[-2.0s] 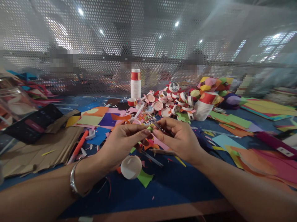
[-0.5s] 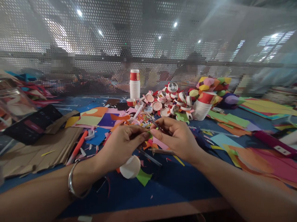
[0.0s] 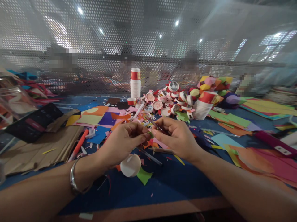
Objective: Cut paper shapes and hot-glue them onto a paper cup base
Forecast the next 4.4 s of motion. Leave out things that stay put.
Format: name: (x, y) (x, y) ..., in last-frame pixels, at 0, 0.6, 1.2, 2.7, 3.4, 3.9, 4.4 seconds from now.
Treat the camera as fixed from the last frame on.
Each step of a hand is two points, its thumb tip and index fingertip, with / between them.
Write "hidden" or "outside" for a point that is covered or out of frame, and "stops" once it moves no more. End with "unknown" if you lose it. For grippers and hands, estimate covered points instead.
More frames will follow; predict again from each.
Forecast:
small green paper piece: (151, 134) (148, 127) (141, 119) (145, 125) (148, 130) (149, 132) (151, 128)
small metal scissors: (158, 126) (158, 125) (152, 123) (151, 127) (151, 123) (156, 127) (155, 119)
left hand: (154, 134)/(151, 138) (149, 128)/(147, 127) (138, 122)/(141, 119) (143, 125)/(144, 125) (148, 128)/(146, 129) (151, 132)/(148, 133) (148, 129)/(150, 131)
right hand: (151, 132)/(154, 132) (150, 129)/(153, 131) (155, 123)/(153, 135) (152, 125)/(157, 140) (149, 130)/(153, 131) (148, 136)/(152, 133) (153, 126)/(154, 130)

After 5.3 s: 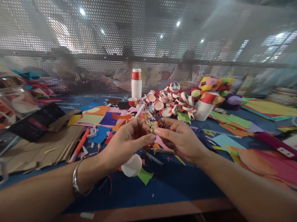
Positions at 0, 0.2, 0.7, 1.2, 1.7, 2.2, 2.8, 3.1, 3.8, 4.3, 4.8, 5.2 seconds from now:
small green paper piece: (153, 131) (153, 133) (148, 126) stops
small metal scissors: (160, 122) (160, 124) (158, 124) (153, 127) (153, 128) (154, 129) (155, 129) stops
left hand: (156, 134)/(150, 131) (157, 136)/(152, 138) (148, 129)/(144, 128) (145, 126)/(141, 126) (145, 129)/(141, 129) (145, 131)/(142, 130) (145, 128)/(142, 130) (145, 128)/(143, 130) stops
right hand: (154, 129)/(157, 132) (153, 130)/(157, 133) (157, 123)/(154, 131) (152, 131)/(158, 140) (151, 133)/(160, 142) (150, 135)/(158, 143) (151, 133)/(161, 143) stops

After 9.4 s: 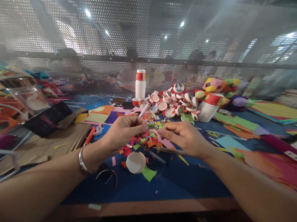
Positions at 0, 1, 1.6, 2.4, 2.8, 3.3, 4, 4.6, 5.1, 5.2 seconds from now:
small green paper piece: (151, 126) (150, 125) (150, 125) (151, 127) (153, 132) (155, 131) (156, 128) (155, 129) (148, 120) (148, 120)
small metal scissors: (161, 128) (160, 127) (160, 128) (160, 125) (162, 128) (163, 128) (164, 123) (162, 120) (160, 122) (160, 121)
left hand: (151, 127)/(147, 130) (152, 127)/(146, 129) (151, 127)/(146, 130) (152, 128)/(147, 130) (156, 135)/(150, 134) (156, 134)/(152, 134) (157, 131)/(151, 131) (155, 129)/(150, 132) (148, 121)/(146, 123) (147, 121)/(145, 123)
right hand: (157, 131)/(165, 141) (157, 131)/(166, 142) (158, 132)/(168, 143) (158, 127)/(160, 133) (154, 133)/(156, 135) (154, 135)/(157, 136) (158, 129)/(160, 133) stops

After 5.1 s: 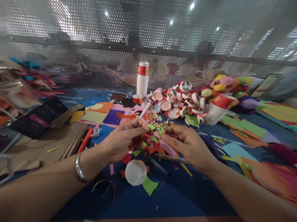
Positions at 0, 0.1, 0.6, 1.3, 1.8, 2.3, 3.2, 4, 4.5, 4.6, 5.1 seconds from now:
small green paper piece: (151, 127) (151, 127) (151, 130) (158, 142) (159, 145) (159, 148) (159, 146) (156, 139) (157, 141) (157, 141) (155, 142)
left hand: (151, 128)/(148, 129) (150, 128)/(148, 130) (151, 129)/(149, 131) (158, 141)/(157, 142) (157, 145)/(157, 146) (158, 148)/(156, 147) (158, 145)/(156, 145) (154, 138)/(153, 139) (156, 141)/(156, 139) (157, 141)/(156, 138) (154, 141)/(154, 140)
right hand: (161, 136)/(164, 142) (162, 135)/(162, 141) (164, 134)/(165, 144) (160, 142)/(161, 142) (162, 145)/(164, 146) (161, 147)/(164, 148) (162, 143)/(163, 147) (158, 140)/(159, 142) (158, 140)/(159, 141) (159, 140)/(159, 141) (162, 135)/(164, 137)

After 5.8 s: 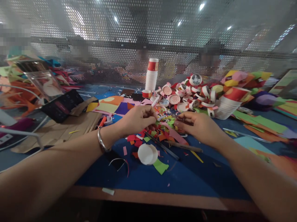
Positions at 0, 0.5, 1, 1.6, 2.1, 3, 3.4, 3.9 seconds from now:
small green paper piece: (157, 123) (153, 118) (161, 123) (164, 127) (163, 126) (155, 118) (161, 124) (167, 128)
small metal scissors: (182, 120) (190, 122) (188, 127) (187, 129) (187, 129) (184, 125) hidden hidden
left hand: (156, 121)/(157, 121) (152, 116)/(153, 115) (160, 123)/(159, 120) (164, 128)/(163, 126) (163, 125)/(162, 124) (153, 118)/(155, 118) (160, 123)/(158, 125) (168, 130)/(165, 132)
right hand: (173, 123)/(176, 124) (181, 125)/(187, 126) (186, 131)/(189, 130) (187, 135)/(192, 134) (186, 135)/(195, 136) (181, 127)/(188, 130) (174, 127)/(178, 131) (167, 128)/(171, 133)

